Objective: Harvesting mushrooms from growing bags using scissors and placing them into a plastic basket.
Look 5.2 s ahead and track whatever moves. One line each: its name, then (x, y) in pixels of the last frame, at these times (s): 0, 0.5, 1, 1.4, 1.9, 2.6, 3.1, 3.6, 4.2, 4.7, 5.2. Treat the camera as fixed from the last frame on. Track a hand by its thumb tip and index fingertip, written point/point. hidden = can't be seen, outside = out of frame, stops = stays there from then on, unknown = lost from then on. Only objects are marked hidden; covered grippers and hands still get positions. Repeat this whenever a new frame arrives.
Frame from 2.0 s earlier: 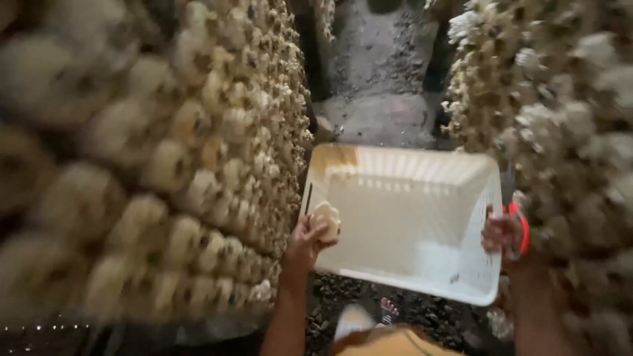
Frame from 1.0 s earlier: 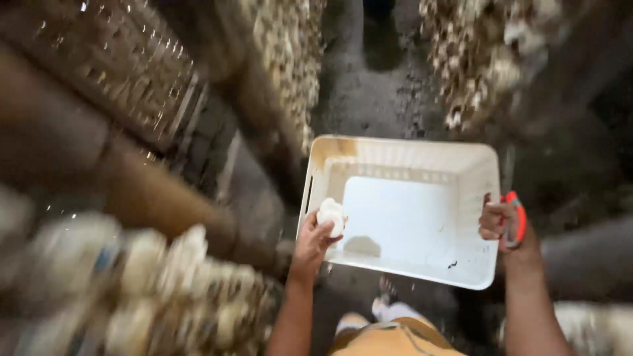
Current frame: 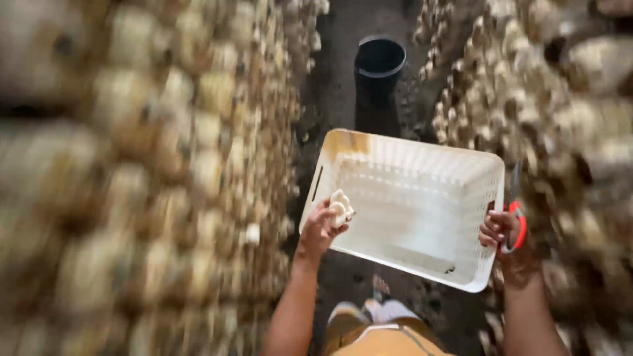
white plastic basket: (405, 208) (393, 63) (384, 8) (380, 6) (382, 21) (382, 11) (382, 11) (382, 11) (382, 11) (384, 16) (381, 2)
red-handled scissors: (514, 213) (466, 58) (439, 2) (425, 9) (420, 29) (388, 48) (385, 42) (387, 56) (386, 58) (398, 43) (381, 17)
small cream oyster mushroom cluster: (340, 208) (348, 91) (358, 33) (355, 26) (358, 43) (366, 33) (374, 46) (375, 65) (375, 71) (359, 69) (347, 74)
left hand: (335, 211)/(337, 193) (338, 87)/(341, 85) (355, 33)/(353, 27) (355, 25)/(351, 23) (358, 42)/(355, 41) (365, 33)/(363, 31) (374, 46)/(372, 42) (374, 57)/(373, 61) (375, 63)/(374, 67) (359, 63)/(361, 65) (345, 66)/(348, 69)
right hand: (490, 212)/(498, 227) (450, 62)/(453, 63) (425, 3)/(431, 7) (416, 12)/(421, 15) (415, 27)/(419, 25) (381, 43)/(386, 54) (375, 35)/(383, 50) (380, 54)/(384, 64) (379, 58)/(386, 64) (401, 51)/(401, 38) (381, 21)/(378, 12)

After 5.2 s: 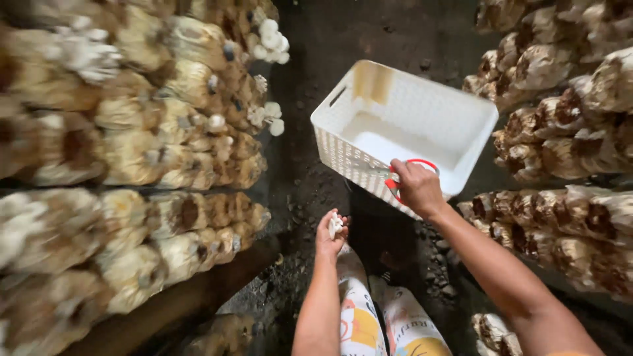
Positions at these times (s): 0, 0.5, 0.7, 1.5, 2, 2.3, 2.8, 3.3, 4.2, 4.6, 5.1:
white plastic basket: (401, 136) (401, 196) (395, 193) (386, 196) (388, 181) (389, 178) (396, 152) (395, 150) (390, 153) (398, 138) (395, 95)
red-handled scissors: (398, 173) (476, 200) (478, 223) (446, 229) (444, 201) (395, 190) (409, 203) (462, 187) (475, 189) (478, 181) (479, 143)
black bucket: (376, 203) (376, 203) (376, 203) (376, 203) (376, 203) (376, 203) (376, 203) (376, 203) (385, 219) (377, 200) (370, 166)
small cream oyster mushroom cluster: (335, 225) (303, 248) (296, 248) (310, 242) (299, 277) (302, 273) (316, 255) (376, 162) (375, 114) stops
left hand: (331, 210)/(336, 209) (299, 233)/(309, 224) (293, 234)/(305, 225) (311, 229)/(325, 216) (300, 261)/(311, 257) (301, 258)/(310, 257) (318, 238)/(326, 235) (365, 149)/(365, 153) (388, 217)/(381, 210) (364, 193)/(363, 188) (359, 173)/(344, 177)
right hand: (398, 178)/(393, 164) (452, 199)/(458, 195) (456, 214)/(456, 215) (431, 222)/(428, 223) (422, 197)/(430, 191) (395, 195)/(399, 185) (409, 203)/(410, 196) (455, 193)/(466, 188) (463, 196)/(470, 175) (460, 191)/(475, 167) (462, 151)/(478, 130)

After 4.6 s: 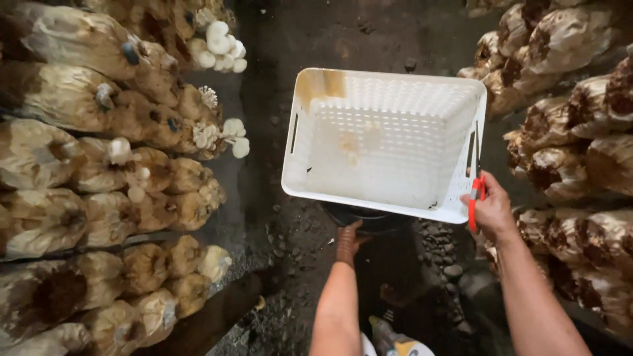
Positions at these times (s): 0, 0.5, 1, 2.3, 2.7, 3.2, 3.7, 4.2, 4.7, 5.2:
white plastic basket: (384, 144) (376, 100) (373, 36) (398, 95) (386, 108) (375, 124) stops
red-handled scissors: (477, 186) (474, 143) (478, 65) (495, 138) (483, 146) (423, 293) (427, 266) (429, 245) (403, 248) (422, 247)
black bucket: (368, 216) (356, 178) (357, 128) (373, 175) (368, 178) stops
left hand: (353, 208)/(352, 203) (346, 187)/(330, 192) (343, 142)/(340, 143) (365, 184)/(353, 180) (356, 197)/(344, 198) (390, 233)/(384, 224) (394, 216)/(402, 206) (384, 223)/(387, 220) (334, 207)/(335, 203) (266, 218)/(267, 214)
right hand: (459, 198)/(472, 170) (455, 153)/(470, 128) (460, 78)/(480, 50) (492, 148)/(496, 129) (479, 148)/(500, 126) (408, 290)/(426, 278) (416, 266)/(426, 255) (418, 251)/(428, 239) (392, 248)/(400, 242) (419, 241)/(420, 236)

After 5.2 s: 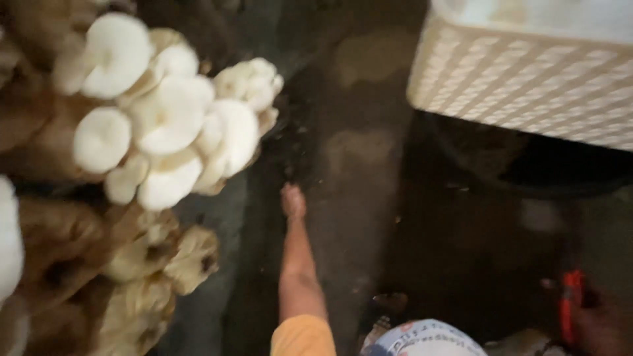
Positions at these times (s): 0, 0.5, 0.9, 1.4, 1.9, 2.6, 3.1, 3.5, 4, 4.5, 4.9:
red-handled scissors: (572, 295) (529, 310) outside outside hidden outside outside outside outside outside outside
small white oyster mushroom: outside outside outside outside outside outside (549, 166) (534, 156) (574, 40) (588, 40) (588, 40)
tiny mushroom scrap: (289, 185) (488, 168) hidden hidden hidden hidden hidden hidden hidden hidden hidden
left hand: (295, 188)/(297, 183) (467, 182)/(469, 166) (622, 147)/(597, 171) outside outside outside (613, 123)/(605, 139) (606, 112)/(592, 126) outside outside outside
right hand: (568, 283)/(567, 273) (510, 303)/(529, 284) outside outside unknown

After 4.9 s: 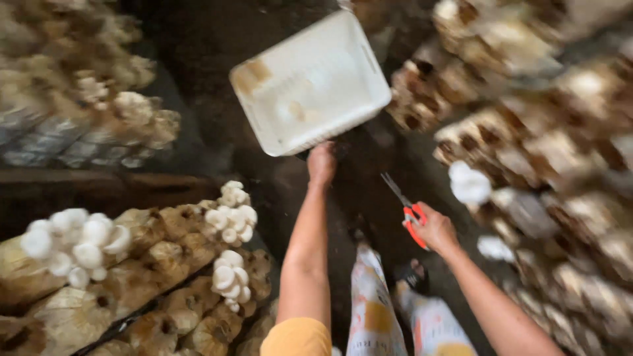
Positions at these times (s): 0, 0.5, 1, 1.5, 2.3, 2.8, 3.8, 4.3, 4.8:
red-handled scissors: (408, 211) (479, 300) (504, 317) (499, 291) (493, 260) (438, 212) (372, 167) (385, 174) (386, 189)
large white oyster mushroom cluster: (469, 184) (473, 183) (456, 182) (440, 181) (461, 188) (384, 177) (330, 160) (339, 169) (342, 171)
left hand: (337, 149)/(336, 142) (465, 190)/(437, 173) (460, 178)/(454, 170) (441, 179)/(440, 172) (458, 183)/(451, 185) (385, 171)/(374, 162) (328, 168)/(328, 143) (335, 176)/(333, 154) (339, 172)/(334, 158)
right hand: (409, 222)/(417, 201) (481, 310)/(485, 291) (504, 329)/(508, 306) (498, 306)/(502, 282) (493, 274)/(500, 255) (440, 227)/(446, 199) (377, 184)/(377, 156) (384, 185)/(386, 171) (386, 202)/(393, 182)

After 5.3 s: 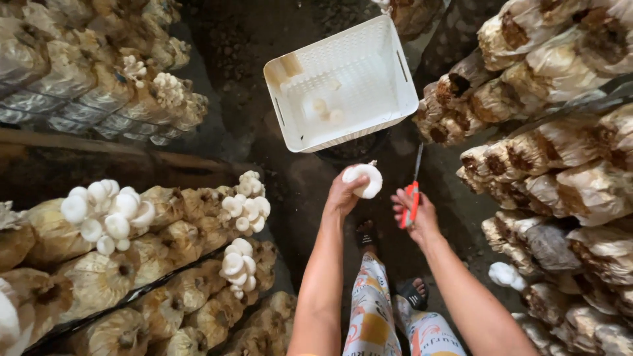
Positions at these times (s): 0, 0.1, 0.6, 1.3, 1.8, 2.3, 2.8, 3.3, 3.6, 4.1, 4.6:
red-handled scissors: (413, 189) (405, 178) (414, 155) (421, 158) (434, 164) (458, 168) (449, 174) (465, 175) (465, 174) (456, 177) (456, 160)
large white oyster mushroom cluster: (364, 180) (368, 181) (396, 181) (410, 198) (420, 205) (436, 205) (438, 218) (449, 219) (450, 220) (452, 229) (436, 198)
left hand: (370, 178)/(360, 163) (375, 177)/(367, 168) (364, 158)/(381, 160) (392, 193)/(400, 172) (404, 189)/(402, 187) (367, 164)/(366, 176) (425, 211)/(425, 178) (389, 171)/(393, 172) (405, 208)/(402, 173) (440, 215)/(435, 210) (369, 183)/(368, 190)
right hand: (396, 190)/(404, 188) (393, 181)/(397, 181) (401, 169)/(405, 161) (408, 180)/(411, 152) (422, 184)/(412, 157) (463, 178)/(431, 161) (443, 194)/(423, 171) (449, 200)/(436, 165) (449, 205)/(437, 163) (442, 210)/(432, 169) (445, 182)/(437, 158)

